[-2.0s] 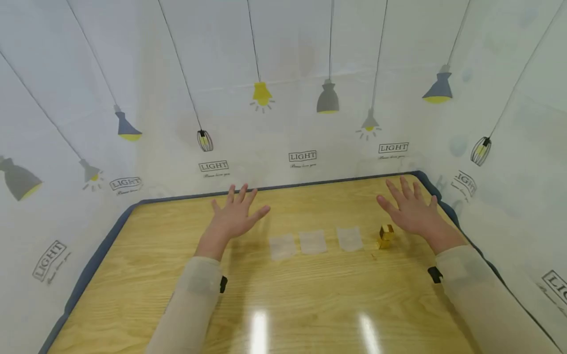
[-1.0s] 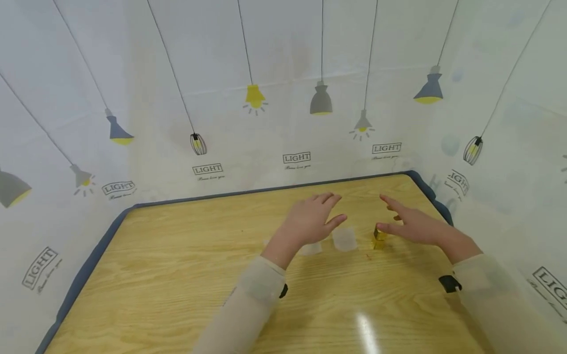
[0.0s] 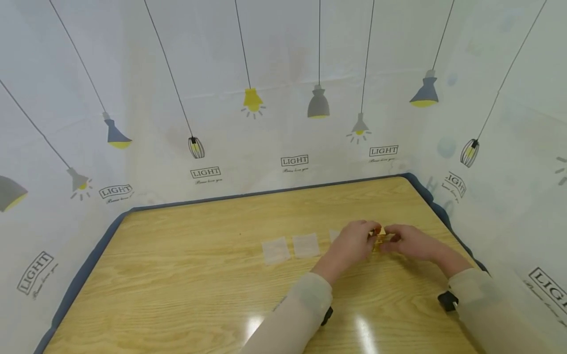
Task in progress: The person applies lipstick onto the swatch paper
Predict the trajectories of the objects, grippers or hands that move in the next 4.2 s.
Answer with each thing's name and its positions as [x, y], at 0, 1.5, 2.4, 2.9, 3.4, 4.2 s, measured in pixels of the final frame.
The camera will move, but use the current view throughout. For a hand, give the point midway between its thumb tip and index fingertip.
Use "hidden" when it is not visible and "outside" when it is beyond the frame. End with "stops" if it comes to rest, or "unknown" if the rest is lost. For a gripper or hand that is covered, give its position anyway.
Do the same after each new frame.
gold lipstick tube: [378, 243] [304, 240] [302, 264] [298, 266] [294, 267] [288, 253]
black and gold lipstick cap: [383, 234] [327, 237] [324, 262] [325, 265] [325, 266] [344, 247]
left hand: [375, 231] [311, 237] [314, 263] [314, 264] [308, 263] [296, 252]
right hand: [374, 238] [318, 234] [311, 269] [309, 271] [308, 270] [326, 249]

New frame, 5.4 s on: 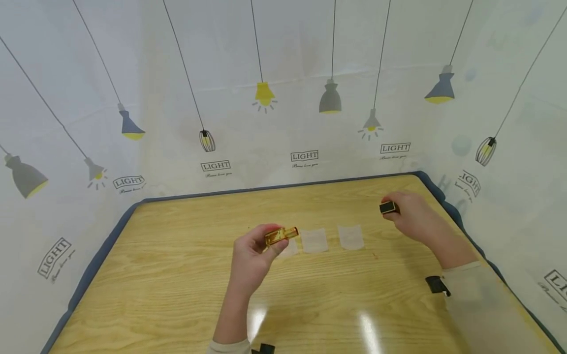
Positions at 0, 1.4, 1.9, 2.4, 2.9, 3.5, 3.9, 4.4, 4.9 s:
gold lipstick tube: [281, 235] [282, 238] [284, 235] [291, 225] [304, 229] [303, 226] [303, 222] stops
black and gold lipstick cap: [388, 207] [392, 234] stops
left hand: [287, 234] [288, 236] [289, 234] [296, 224] [309, 228] [309, 231] [308, 227] [309, 227] [310, 221]
right hand: [378, 209] [384, 234] [377, 220] [327, 213] [303, 225] [302, 228] [300, 221] [300, 224] [301, 217]

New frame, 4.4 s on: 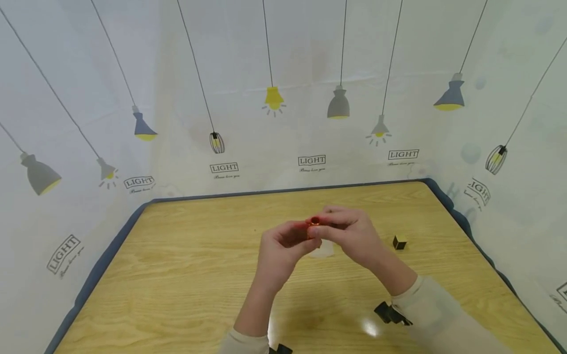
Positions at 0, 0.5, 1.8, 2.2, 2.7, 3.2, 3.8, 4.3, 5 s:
gold lipstick tube: [313, 224] [314, 221] [315, 231] [319, 226] [311, 230] [317, 223] [316, 225] [311, 219] [311, 213]
left hand: [318, 230] [319, 225] [321, 227] [326, 227] [316, 225] [325, 227] [322, 226] [313, 221] [311, 214]
right hand: [309, 227] [310, 220] [313, 227] [315, 229] [307, 225] [313, 221] [312, 222] [314, 220] [350, 226]

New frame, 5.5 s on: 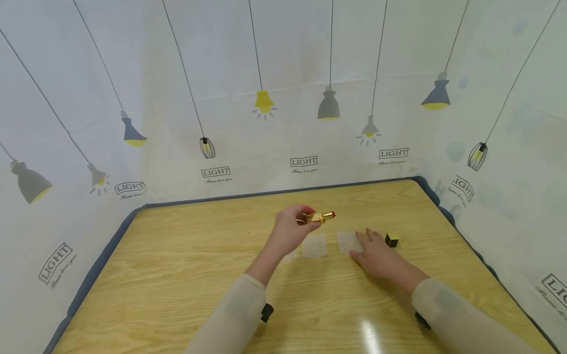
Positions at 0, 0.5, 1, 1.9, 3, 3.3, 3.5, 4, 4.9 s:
gold lipstick tube: [316, 217] [332, 222] [336, 230] [351, 240] [336, 223] [327, 216] [316, 218] [301, 224] [316, 236]
left hand: [318, 217] [330, 221] [337, 225] [351, 232] [335, 214] [327, 210] [317, 213] [300, 219] [315, 231]
right hand: [351, 239] [349, 239] [349, 240] [349, 239] [349, 241] [350, 241] [352, 238] [339, 232] [318, 242]

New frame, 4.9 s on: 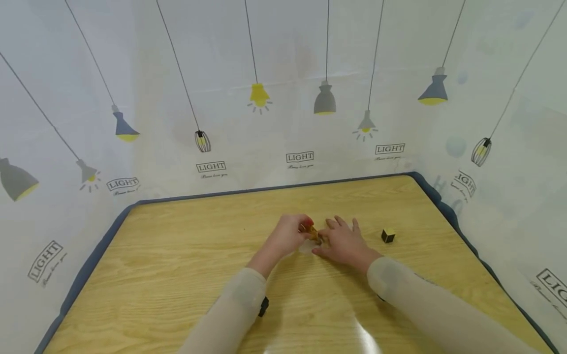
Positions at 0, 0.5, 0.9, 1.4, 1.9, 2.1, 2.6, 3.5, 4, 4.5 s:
gold lipstick tube: [312, 232] [308, 235] [294, 234] [312, 236] [307, 227] [300, 225] [274, 219] [265, 229] [267, 231] [278, 239]
left hand: [311, 227] [306, 228] [293, 226] [309, 226] [307, 222] [299, 218] [272, 216] [263, 223] [264, 226] [277, 232]
right hand: [315, 238] [315, 239] [315, 238] [315, 238] [314, 240] [312, 242] [301, 231] [283, 242] stops

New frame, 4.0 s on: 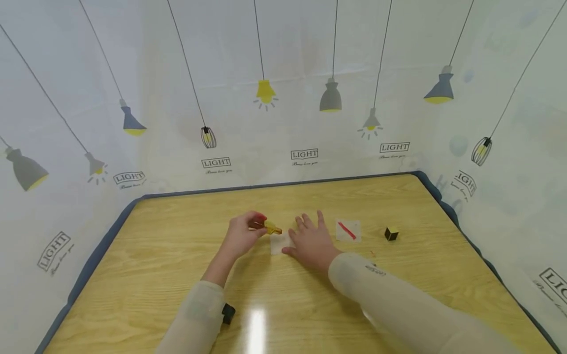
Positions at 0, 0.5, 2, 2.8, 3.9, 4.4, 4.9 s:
gold lipstick tube: [271, 227] [282, 235] [272, 228] [284, 236] [272, 226] [270, 221] [272, 212]
left hand: [269, 222] [282, 228] [273, 219] [285, 227] [272, 218] [268, 213] [271, 206]
right hand: [287, 237] [286, 237] [287, 236] [286, 236] [289, 236] [290, 232] [302, 209]

